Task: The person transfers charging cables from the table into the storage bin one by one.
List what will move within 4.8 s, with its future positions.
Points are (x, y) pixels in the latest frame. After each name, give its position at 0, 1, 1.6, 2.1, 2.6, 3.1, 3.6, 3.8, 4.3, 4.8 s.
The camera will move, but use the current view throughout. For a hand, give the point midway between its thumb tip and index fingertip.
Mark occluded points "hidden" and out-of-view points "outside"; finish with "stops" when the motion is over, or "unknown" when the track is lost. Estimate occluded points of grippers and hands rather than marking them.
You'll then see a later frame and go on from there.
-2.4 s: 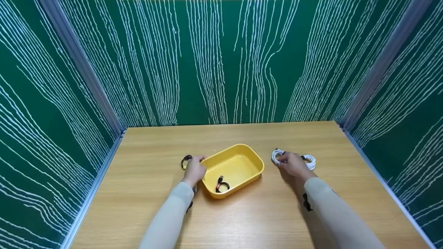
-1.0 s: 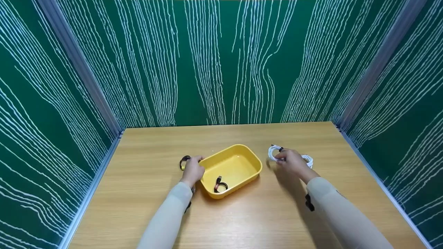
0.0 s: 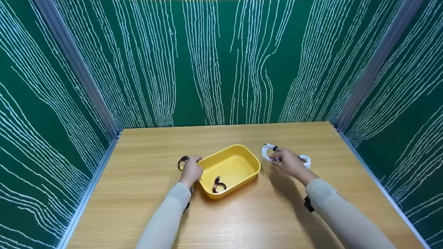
coiled white charging cable with black strap: (270, 153) (263, 152) (258, 153) (255, 155) (252, 156) (247, 158) (244, 160) (244, 161) (241, 163) (239, 163)
right hand: (279, 159) (272, 160) (269, 161) (266, 163) (263, 164) (259, 166) (257, 168) (256, 169) (254, 170) (252, 170)

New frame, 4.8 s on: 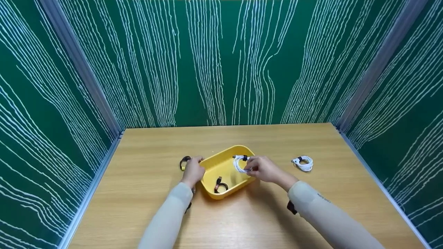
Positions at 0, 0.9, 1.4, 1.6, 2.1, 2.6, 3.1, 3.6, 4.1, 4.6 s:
coiled white charging cable with black strap: (241, 164) (236, 166) (233, 169) (233, 170) (233, 172) (233, 174) (233, 177) stops
right hand: (254, 171) (249, 173) (247, 175) (248, 176) (248, 176) (248, 178) (248, 179) (247, 179) stops

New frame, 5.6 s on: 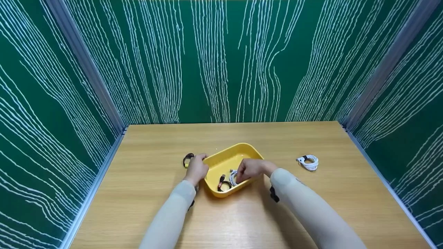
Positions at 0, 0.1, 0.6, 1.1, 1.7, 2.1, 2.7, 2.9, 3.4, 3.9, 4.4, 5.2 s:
right hand: (248, 180) (248, 180) (249, 176) (250, 171) (251, 169) (253, 167) (259, 163) (262, 161) (268, 156) (272, 155) (278, 155) (284, 156)

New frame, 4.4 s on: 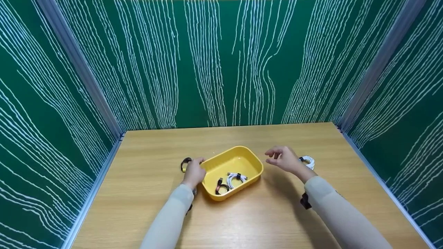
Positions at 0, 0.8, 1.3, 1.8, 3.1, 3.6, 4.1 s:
right hand: (275, 157) (280, 157) (286, 158) (290, 157) (303, 161) (305, 161) (310, 161)

